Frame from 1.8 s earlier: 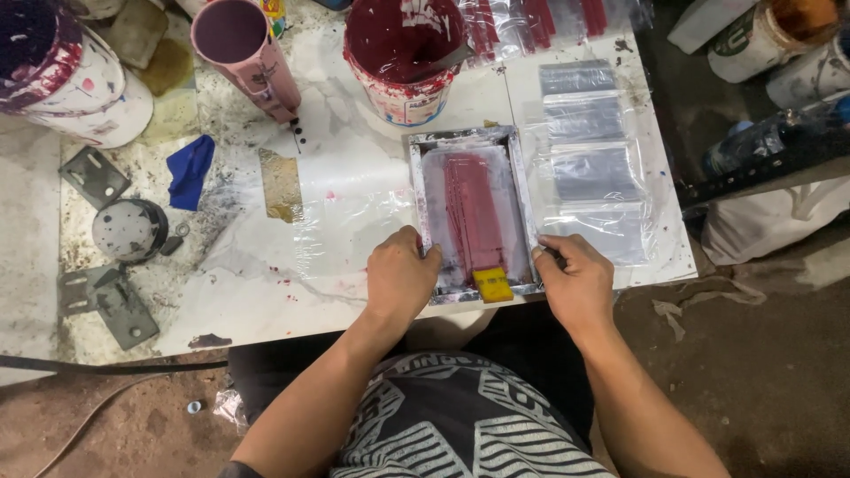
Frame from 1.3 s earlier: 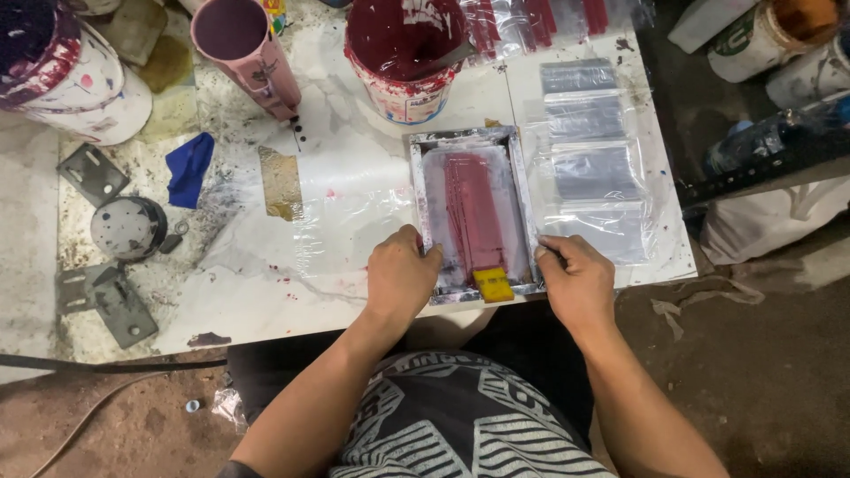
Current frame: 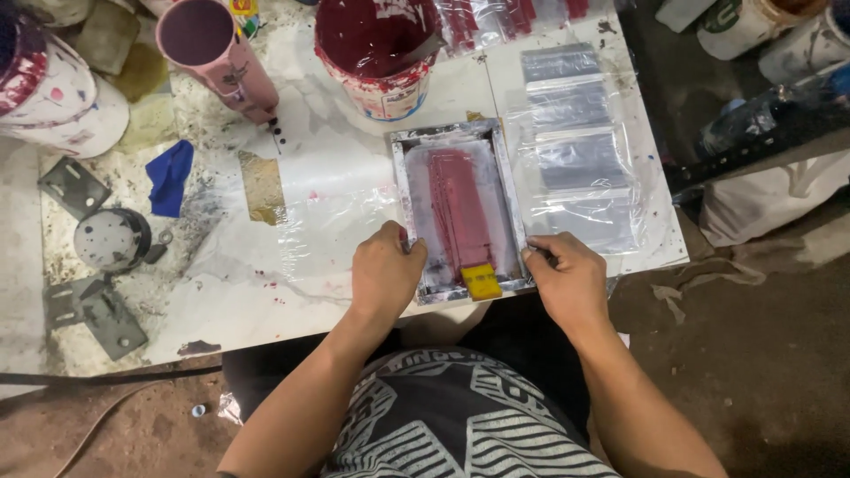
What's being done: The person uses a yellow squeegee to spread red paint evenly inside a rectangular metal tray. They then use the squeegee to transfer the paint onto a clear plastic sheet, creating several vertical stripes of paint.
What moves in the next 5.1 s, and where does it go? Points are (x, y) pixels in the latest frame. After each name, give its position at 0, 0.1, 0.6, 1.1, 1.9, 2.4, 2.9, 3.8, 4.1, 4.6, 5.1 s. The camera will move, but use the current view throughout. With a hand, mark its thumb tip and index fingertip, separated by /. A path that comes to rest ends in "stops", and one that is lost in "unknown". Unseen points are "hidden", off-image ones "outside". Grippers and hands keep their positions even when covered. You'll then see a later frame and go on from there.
paint-stained metal spatula: (414, 57) (414, 57) (414, 57) (414, 57) (414, 57) (414, 57) (414, 57) (414, 57) (401, 49) (465, 38) (460, 55)
left hand: (418, 247)/(406, 249) (419, 247)/(407, 249) (423, 248)/(410, 208) (354, 228)/(364, 206) (401, 244)/(398, 203) (418, 260)/(407, 207) (418, 260)/(407, 211) (424, 249)/(409, 213) (421, 256)/(408, 216) stops
right hand: (528, 250)/(529, 240) (526, 251)/(528, 241) (528, 251)/(521, 229) (526, 250)/(521, 226) (518, 252)/(522, 228) (514, 255)/(518, 229) (515, 256)/(518, 228) (412, 60)/(426, 10) (413, 49)/(409, 33) (517, 47)/(522, 39) (521, 75)/(531, 79)

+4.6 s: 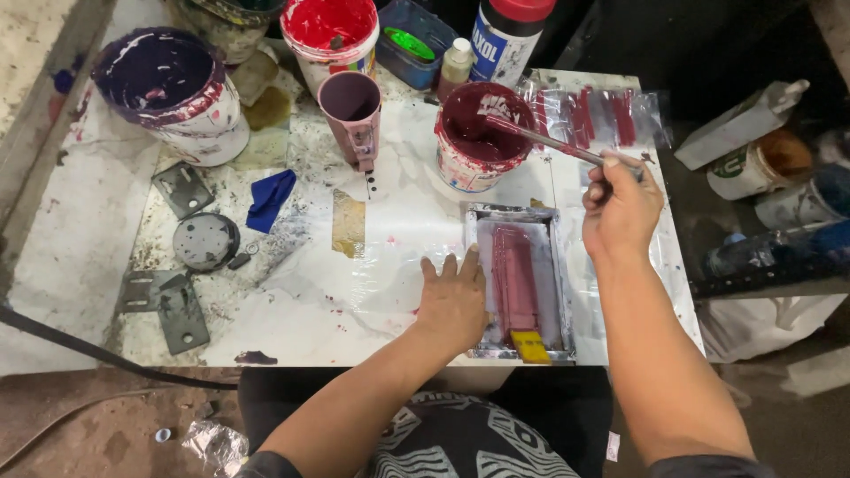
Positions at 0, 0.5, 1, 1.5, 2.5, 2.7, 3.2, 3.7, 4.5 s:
paint-stained metal spatula: (563, 147) (549, 157) (549, 156) (585, 173) (571, 272) (574, 273) (571, 273) (604, 233) (514, 146)
right hand: (604, 163)/(608, 158) (596, 182)/(604, 187) (593, 178)/(602, 183) (637, 206)/(644, 215) (615, 288)/(617, 286) (618, 288)/(620, 283) (617, 289)/(617, 284) (656, 269)/(657, 273) (521, 147)/(523, 141)

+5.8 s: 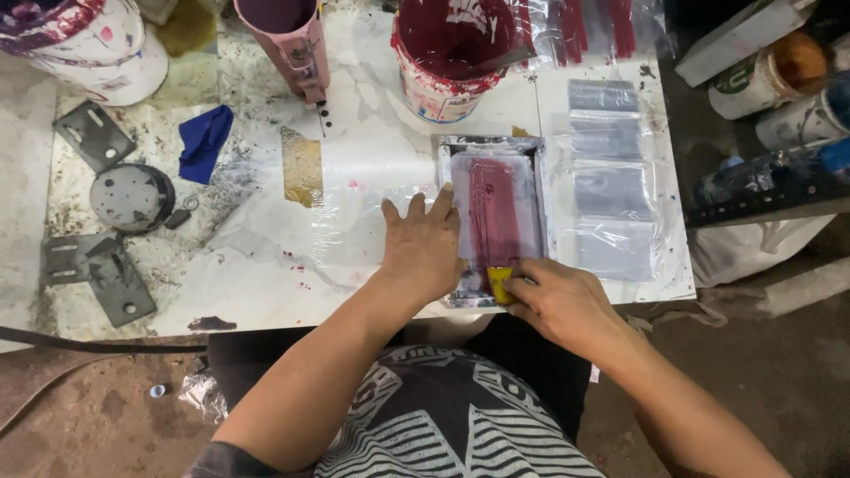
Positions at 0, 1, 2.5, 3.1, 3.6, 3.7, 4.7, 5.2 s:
yellow squeegee: (502, 283) (487, 179) (498, 182) (496, 273) (501, 186) (499, 168) (499, 253) (491, 169)
left hand: (459, 261)/(451, 214) (450, 288)/(451, 212) (456, 302)/(454, 214) stops
right hand: (508, 306)/(514, 293) (497, 184)/(500, 184) (508, 190)/(513, 186) (509, 282)/(512, 288) (513, 193)/(513, 186) (510, 175)/(511, 165) (517, 254)/(517, 254) (502, 171)/(503, 168)

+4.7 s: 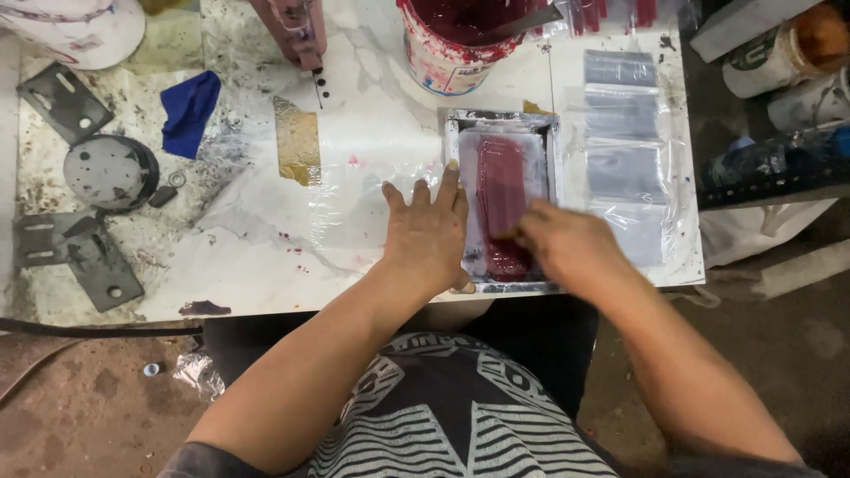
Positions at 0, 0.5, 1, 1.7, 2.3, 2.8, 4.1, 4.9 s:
yellow squeegee: (506, 236) (499, 147) (500, 241) (502, 245) (505, 191) (497, 196) (507, 274) (513, 277)
left hand: (463, 286)/(462, 195) (463, 286)/(460, 193) (464, 287)/(460, 193) (454, 234)/(453, 195) (451, 253)/(458, 199) (451, 257)/(459, 195) (452, 257)/(461, 196) (459, 240)/(457, 194)
right hand: (525, 238)/(525, 238) (510, 148)/(512, 146) (513, 249)/(516, 255) (514, 250)/(519, 251) (528, 198)/(527, 189) (504, 202)/(517, 204) (509, 292)/(507, 282) (588, 243)/(588, 232)

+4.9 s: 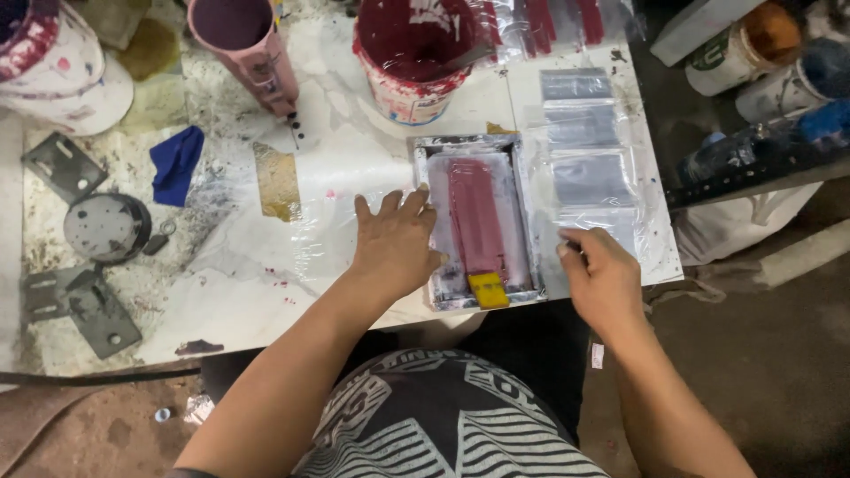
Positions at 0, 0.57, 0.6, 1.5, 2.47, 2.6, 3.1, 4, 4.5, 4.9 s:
rectangular metal screen frame with red paint: (477, 220) (477, 220) (477, 220) (477, 220) (476, 221) (475, 220) (456, 213) (401, 230) (410, 231) (410, 230)
left hand: (435, 257)/(430, 214) (439, 241)/(430, 213) (439, 241)/(430, 214) (435, 245)/(428, 216) (433, 217)/(411, 214) (429, 219)/(413, 221) (408, 213)/(391, 212) (349, 225)/(334, 225) (356, 224)/(343, 222) (357, 222)/(342, 220)
right hand: (561, 249)/(560, 238) (569, 246)/(541, 236) (569, 247)/(541, 237) (560, 230)/(561, 214) (540, 229)/(567, 200) (540, 230)/(568, 200) (543, 229)/(568, 199) (545, 232)/(567, 200) (546, 230)/(564, 198) (559, 230)/(554, 205)

